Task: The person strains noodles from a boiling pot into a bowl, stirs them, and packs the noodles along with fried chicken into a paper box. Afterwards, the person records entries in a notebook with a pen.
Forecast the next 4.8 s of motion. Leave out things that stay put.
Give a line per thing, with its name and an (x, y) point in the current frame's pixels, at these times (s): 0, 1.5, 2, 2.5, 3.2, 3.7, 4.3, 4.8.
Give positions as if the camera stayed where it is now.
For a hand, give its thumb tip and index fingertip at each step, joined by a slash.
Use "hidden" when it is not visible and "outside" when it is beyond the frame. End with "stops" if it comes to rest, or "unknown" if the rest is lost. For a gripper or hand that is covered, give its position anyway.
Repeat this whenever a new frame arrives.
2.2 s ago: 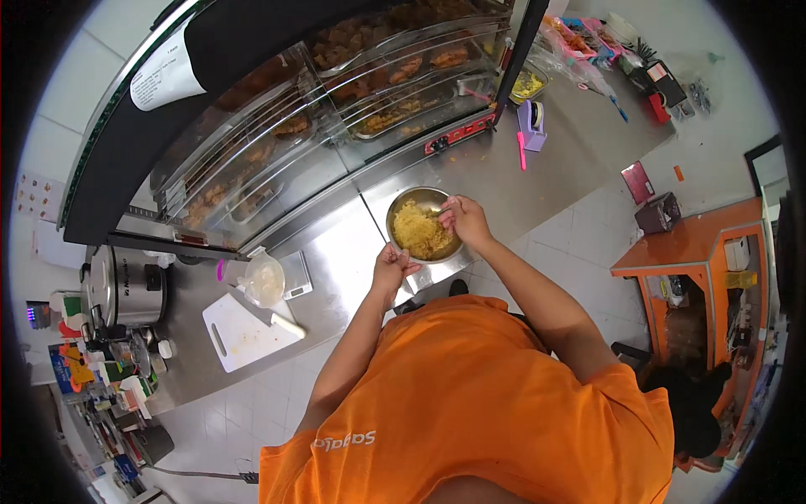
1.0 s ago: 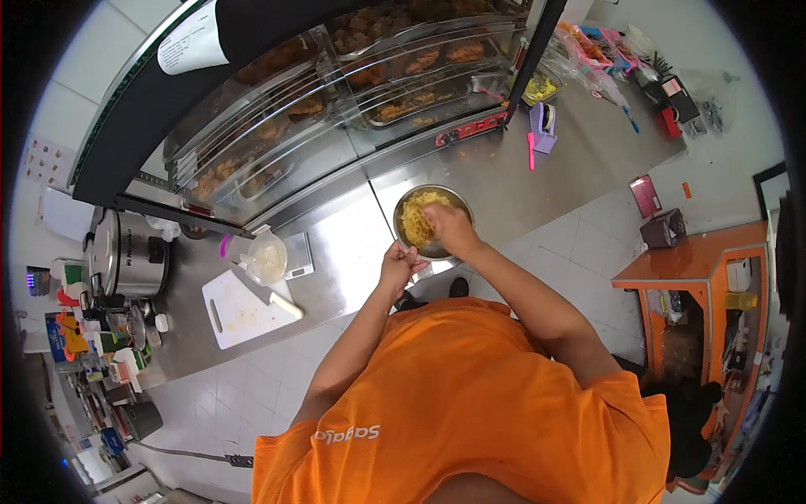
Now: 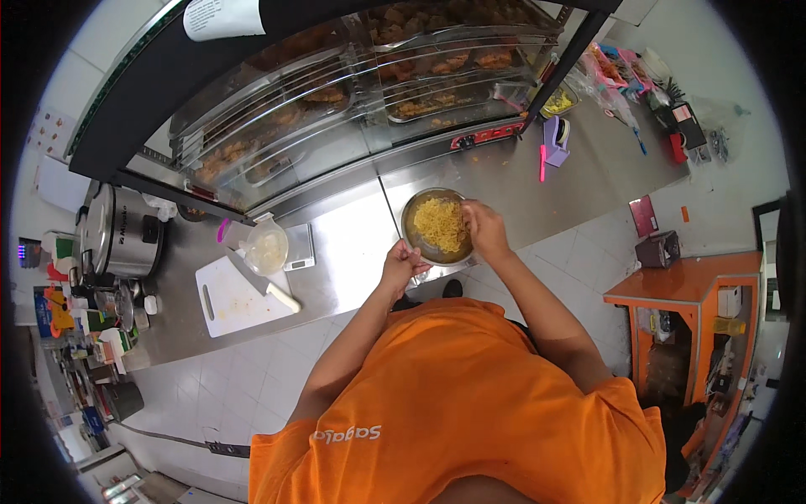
metal spoon: (458, 217) (444, 215) (432, 230) (443, 208) (470, 206) (446, 219) (454, 219) (452, 215)
right hand: (465, 212)/(462, 207) (455, 203)/(449, 208) (442, 238)/(438, 230) (461, 188)/(453, 195) (484, 191)/(477, 197) (452, 236)/(447, 232) (470, 218)/(465, 216) (468, 203)/(464, 211)

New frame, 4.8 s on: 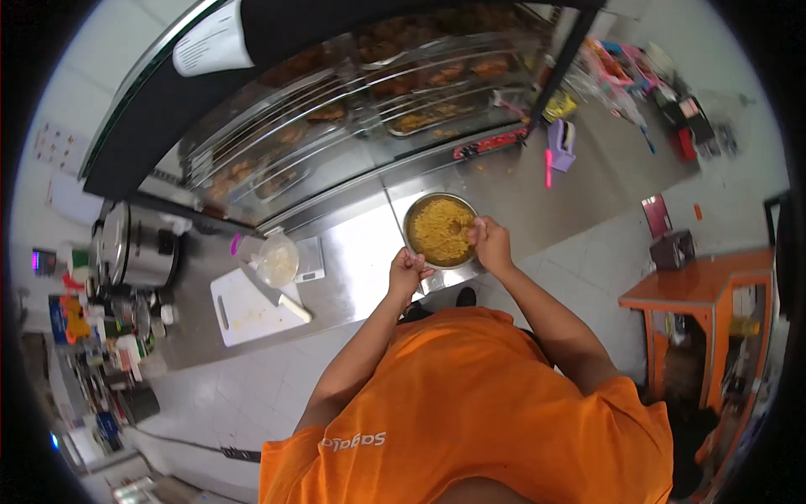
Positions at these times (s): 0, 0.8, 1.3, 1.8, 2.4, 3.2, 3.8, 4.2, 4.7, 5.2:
white and orange paper box: hidden (134, 347) (134, 347) (134, 347) (155, 396) (165, 389) (197, 408) (287, 459) (367, 453) (496, 316)
left hand: (423, 252)/(418, 254) (278, 395)/(301, 375) (253, 427)/(236, 436) (313, 465)/(320, 466) (211, 460)/(220, 464) (172, 409)/(176, 390) (209, 410)/(201, 390) (274, 465)/(272, 455) (353, 460)/(373, 419) (448, 367)/(458, 290)
right hand: (478, 216)/(475, 224) (300, 395)/(310, 400) (240, 435)/(249, 441) (158, 369)/(147, 358) (174, 396)/(174, 392) (178, 391)/(185, 374) (219, 424)/(222, 409) (312, 414)/(320, 401) (376, 425)/(389, 425) (537, 319)/(540, 315)

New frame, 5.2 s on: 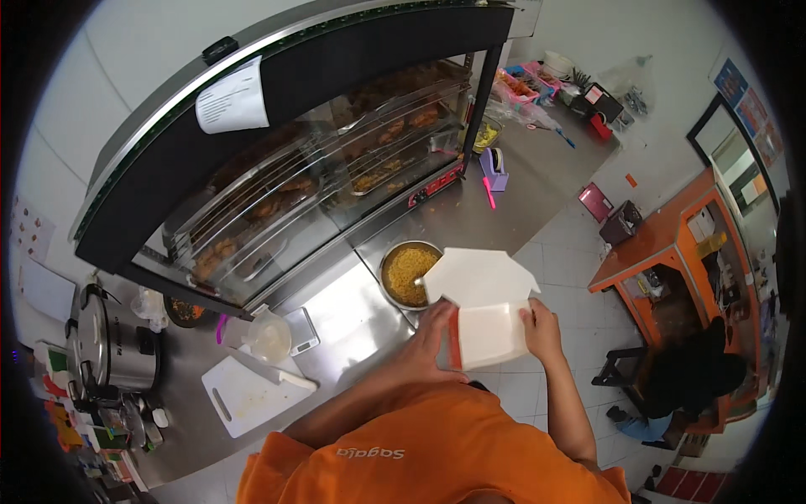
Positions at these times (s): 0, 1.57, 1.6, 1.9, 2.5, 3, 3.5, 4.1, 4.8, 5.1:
stainless steel bowl: (412, 275) (417, 284) (417, 283) (415, 283) (414, 283) (416, 267) (415, 267) (411, 280) (426, 254) (477, 210)
metal spoon: (421, 280) (421, 280) (421, 280) (421, 280) (421, 280) (421, 280) (435, 257) (417, 266) (447, 253) (489, 225)
yellow noodles: (408, 273) (408, 273) (408, 273) (408, 273) (408, 273) (408, 273) (408, 273) (410, 277) (420, 257) (466, 209)
white and orange paper box: (489, 318) (503, 207) stops
small fried chicken piece: hidden hidden hidden (385, 174) (424, 182) hidden hidden hidden hidden hidden
left hand: (466, 376)/(450, 303) (382, 313)/(392, 318) (383, 312)/(392, 318) (383, 309)/(393, 317) (384, 307)/(391, 315) (393, 296)/(390, 302) (398, 288)/(394, 288) (397, 302)/(393, 298) (407, 277)/(403, 279) (451, 221)/(448, 223)
right hand: (523, 308)/(525, 304) (389, 170)/(392, 168) (387, 170)/(392, 169) (386, 169)/(388, 168) (433, 185)/(439, 179) (635, 238)/(640, 200) (450, 238)/(448, 219) (423, 265)/(418, 262) (462, 237)/(459, 245) (509, 226)/(502, 224)

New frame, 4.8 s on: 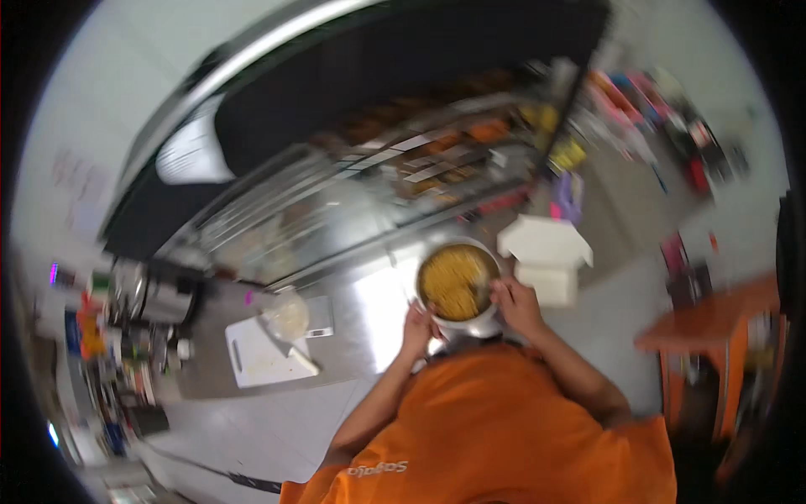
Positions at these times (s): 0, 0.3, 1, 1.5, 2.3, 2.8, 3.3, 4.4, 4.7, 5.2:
stainless steel bowl: (458, 283) (536, 253) (542, 256) (538, 254) (543, 251) (546, 243) (542, 249) (554, 245) (553, 246) (494, 245)
metal spoon: (481, 289) (536, 270) (536, 270) (529, 248) (532, 261) (520, 266) (536, 264) (541, 274) (542, 277) (557, 256)
yellow noodles: (453, 282) (517, 247) (537, 262) (531, 267) (525, 270) (533, 273) (534, 275) (534, 275) (533, 275) (527, 267)
left hand: (432, 301)/(429, 299) (493, 258)/(490, 258) (500, 257)/(492, 258) (496, 256)/(484, 260) (497, 250)/(489, 249) (500, 251)/(494, 250) (497, 256)/(491, 254) (503, 252)/(501, 248) (501, 253)/(499, 250) (442, 264)/(441, 271)
right hand: (499, 280)/(495, 284) (556, 280)/(551, 274) (549, 281)/(549, 274) (541, 261)/(541, 261) (543, 274)/(545, 272) (521, 283)/(519, 281) (543, 272)/(541, 269) (554, 282)/(555, 282) (547, 282)/(549, 280) (553, 265)/(553, 264)

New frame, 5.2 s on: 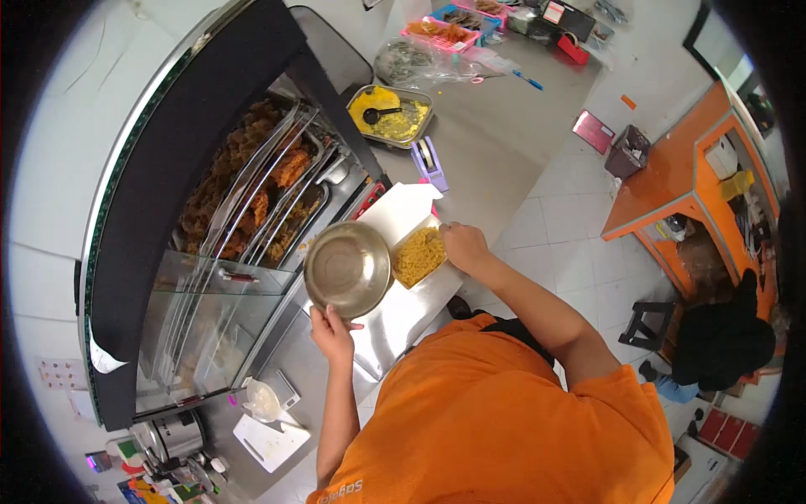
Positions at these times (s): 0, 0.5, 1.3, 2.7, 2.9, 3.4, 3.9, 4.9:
stainless steel bowl: (348, 270) (345, 326) (260, 454) (236, 457) stops
metal spoon: (440, 229) (360, 295) (255, 454) (230, 453) stops
digital kitchen scale: (282, 391) (282, 391) (282, 391) (316, 365) stops
translucent plastic container: (262, 401) (262, 401) (262, 401) (309, 357) (310, 356) (298, 363) stops
left hand: (330, 301)/(334, 307) (342, 354)/(339, 347) (282, 460)/(286, 459) (302, 373)/(296, 369) (306, 370)/(302, 367) (302, 368)/(284, 368) (309, 367)/(303, 365) (329, 358)/(321, 362)
right hand: (448, 235)/(449, 234) (392, 277)/(405, 277) (317, 359)/(313, 349) (312, 329)/(319, 334) (346, 358)/(340, 354) (356, 370)/(342, 367) (323, 366)/(312, 361) (315, 346)/(321, 338)

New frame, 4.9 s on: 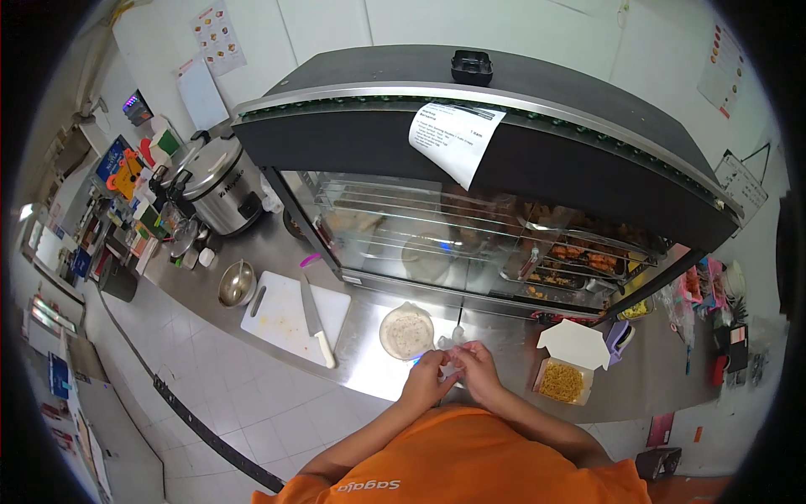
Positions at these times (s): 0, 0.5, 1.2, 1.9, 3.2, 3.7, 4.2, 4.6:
handful of fried chicken pieces: hidden hidden hidden hidden hidden (563, 285) (465, 331) (399, 328)
left hand: (457, 366)/(448, 361) (458, 368)/(456, 365) (488, 379)/(484, 377) (429, 379)/(425, 366) (393, 398)/(391, 392) (362, 416)/(361, 415) (335, 462)/(333, 462) (339, 424)/(339, 422)
right hand: (455, 346)/(459, 345) (471, 341)/(456, 337) (495, 334)/(477, 332) (499, 293)/(521, 266) (553, 280)/(558, 279) (563, 277)/(566, 277) (467, 319)/(463, 312) (443, 317)/(449, 308)

